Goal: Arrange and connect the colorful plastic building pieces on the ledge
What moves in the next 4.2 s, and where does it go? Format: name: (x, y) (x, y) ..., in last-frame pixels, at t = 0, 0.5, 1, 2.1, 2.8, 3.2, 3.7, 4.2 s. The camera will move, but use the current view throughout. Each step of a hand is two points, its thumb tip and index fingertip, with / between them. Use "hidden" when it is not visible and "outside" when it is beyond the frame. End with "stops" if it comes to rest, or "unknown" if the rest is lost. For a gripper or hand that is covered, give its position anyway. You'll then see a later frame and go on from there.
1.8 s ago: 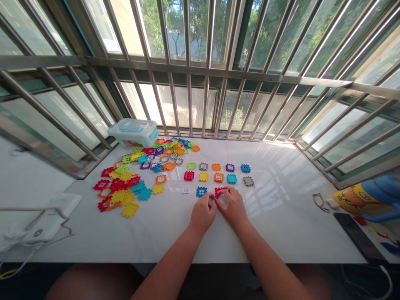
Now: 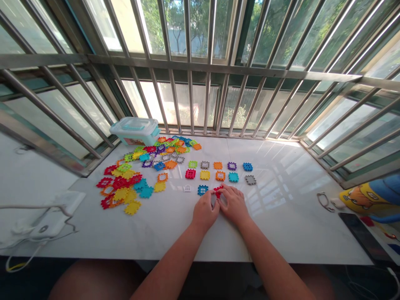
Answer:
left hand: (216, 201)/(215, 193) (215, 202)/(216, 194) (216, 202)/(219, 197) (213, 200)/(220, 197) (214, 200)/(219, 197) (212, 200)/(217, 197) (212, 201)/(217, 199) (216, 201)/(220, 202)
right hand: (220, 199)/(218, 194) (221, 200)/(221, 192) (221, 200)/(220, 193) (232, 198)/(225, 196) (230, 198)/(226, 195) stops

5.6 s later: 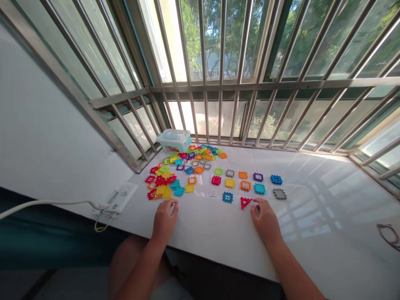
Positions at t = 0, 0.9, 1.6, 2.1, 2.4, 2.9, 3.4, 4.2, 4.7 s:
yellow square piece: (161, 190) (159, 190) (217, 214) (217, 213) (215, 214) (230, 182) stops
left hand: (176, 204)/(178, 203) (164, 191)/(159, 187) (208, 210)/(209, 202) (203, 202)/(198, 210) stops
right hand: (254, 206)/(253, 201) (254, 207)/(253, 202) (255, 207)/(252, 203) (217, 218)/(215, 207) (217, 222)/(214, 213) (229, 186)/(228, 177) stops

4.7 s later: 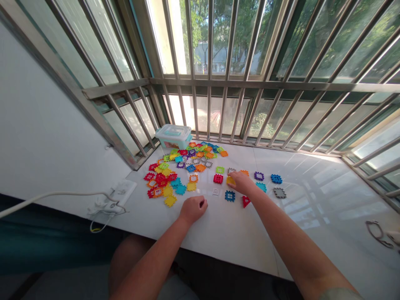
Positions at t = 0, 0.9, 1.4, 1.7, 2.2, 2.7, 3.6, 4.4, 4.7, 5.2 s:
right hand: (229, 184)/(228, 176) (230, 184)/(226, 183) (231, 184)/(226, 182) (231, 186)/(226, 178) (231, 186)/(226, 176) (233, 176)/(230, 171) (238, 173)/(232, 174) (232, 175)/(232, 173) stops

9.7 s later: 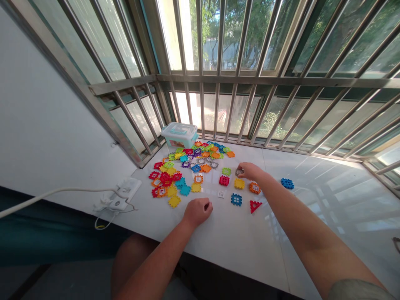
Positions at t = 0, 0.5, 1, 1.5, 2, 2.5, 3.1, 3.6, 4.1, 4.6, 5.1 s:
left hand: (209, 204)/(207, 210) (210, 204)/(207, 210) (209, 204)/(207, 210) (209, 204)/(207, 210) (210, 204)/(206, 211) (210, 203)/(207, 210) (210, 204)/(206, 211) (210, 205)/(206, 211) (178, 184)/(176, 190) (173, 168)/(170, 166) (169, 163)/(167, 163)
right hand: (239, 177)/(238, 170) (239, 177)/(238, 170) (238, 177)/(238, 172) (238, 190)/(234, 179) (238, 190)/(233, 181) (238, 190)/(233, 180) (251, 244)/(254, 251) (256, 253)/(260, 262) (256, 252)/(259, 262) (257, 251)/(260, 261) (258, 250)/(261, 260)

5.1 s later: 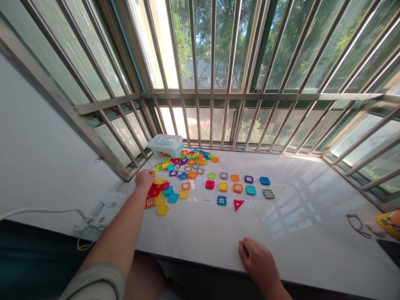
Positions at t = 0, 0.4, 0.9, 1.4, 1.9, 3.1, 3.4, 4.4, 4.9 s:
lime green square piece: (152, 172) (168, 173) (202, 176) (202, 174) (200, 172) (208, 173) (207, 174) stops
left hand: (155, 174)/(154, 174) (172, 173)/(166, 169) (201, 175)/(197, 175) (203, 176)/(199, 174) (202, 173)/(199, 175) (194, 170)/(192, 176) stops
right hand: (242, 243)/(245, 253) (242, 242)/(246, 252) (242, 242)/(245, 253) (221, 210)/(222, 212) (204, 179)/(202, 174) (211, 180)/(210, 175) (210, 180)/(209, 174) (208, 158)/(211, 154) (209, 162)/(206, 154)

